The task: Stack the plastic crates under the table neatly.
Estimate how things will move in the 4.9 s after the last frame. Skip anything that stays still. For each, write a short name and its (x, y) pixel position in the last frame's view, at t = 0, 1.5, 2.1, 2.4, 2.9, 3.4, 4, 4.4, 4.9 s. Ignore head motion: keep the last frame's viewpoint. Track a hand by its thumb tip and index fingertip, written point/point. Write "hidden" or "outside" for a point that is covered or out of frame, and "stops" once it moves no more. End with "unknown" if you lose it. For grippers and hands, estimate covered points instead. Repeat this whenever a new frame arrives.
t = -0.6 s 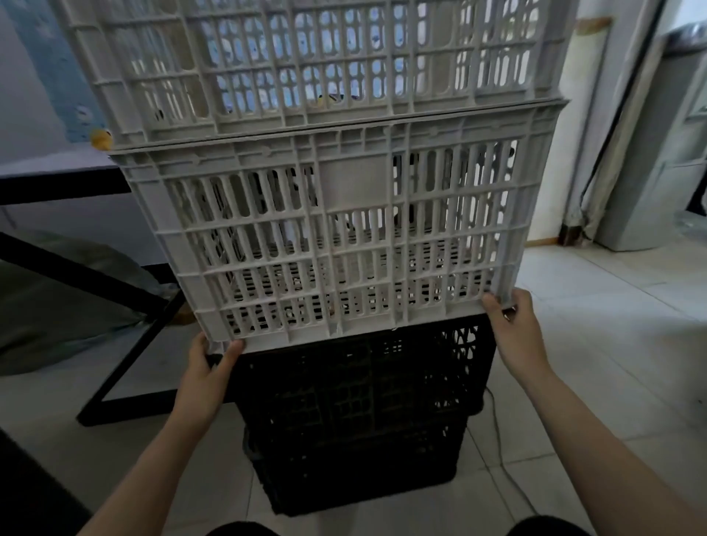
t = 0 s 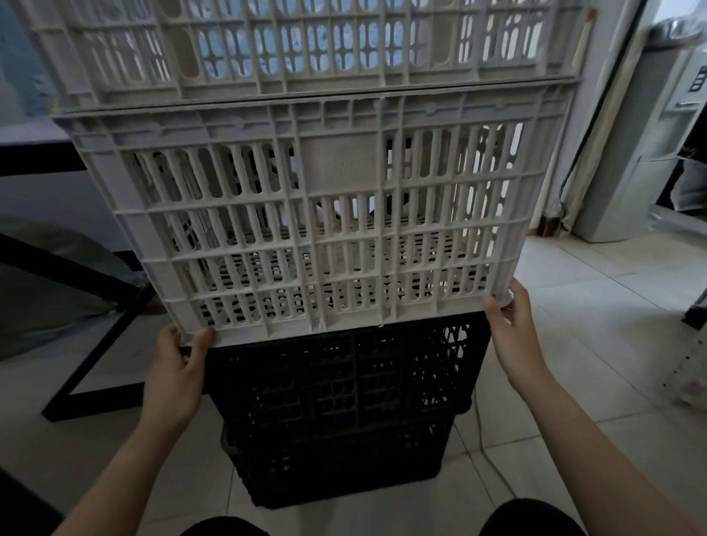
white plastic crate: (337, 219) (331, 221) (353, 224) (351, 218) (332, 226) (334, 239) stops
left hand: (209, 328)/(196, 331) (218, 328)/(203, 325) (225, 344)/(200, 323) (225, 347)/(187, 321) (229, 341)/(195, 329) (234, 376)/(221, 374) (252, 421)/(237, 424) (249, 419)/(224, 428) (225, 409)/(249, 420)
right hand: (487, 296)/(493, 276) (485, 290)/(493, 272) (487, 268)/(492, 291) (487, 269)/(491, 291) (485, 272)/(494, 297) (451, 361)/(460, 364) (446, 390)/(453, 387) stops

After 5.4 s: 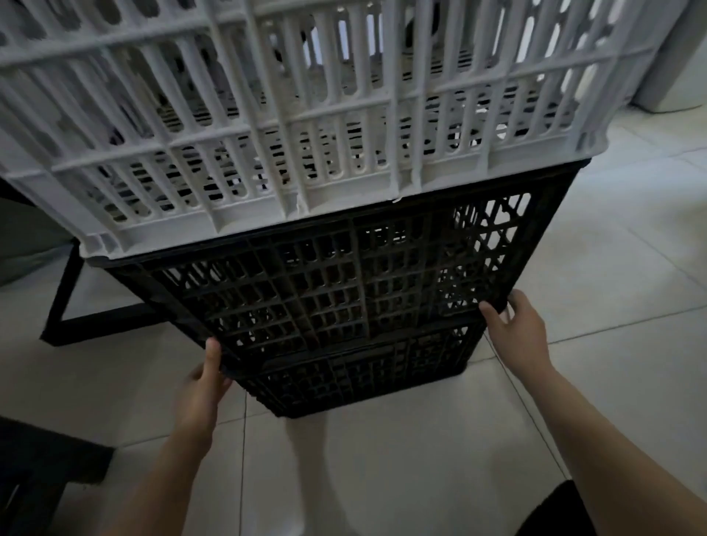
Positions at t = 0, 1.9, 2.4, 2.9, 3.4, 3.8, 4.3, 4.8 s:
black plastic crate: (348, 279) (334, 294) (334, 285) (334, 285) (334, 282) (317, 252) stops
left hand: (215, 338)/(244, 347) (210, 370)/(209, 376) (216, 363)/(221, 380) (228, 366)/(229, 370) (231, 362)/(229, 357) (274, 376)/(248, 348) unknown
right hand: (483, 301)/(492, 297) (485, 308)/(486, 288) (477, 303)/(481, 288) (478, 313)/(482, 291) (479, 306)/(488, 292) (420, 337)/(450, 305) unknown

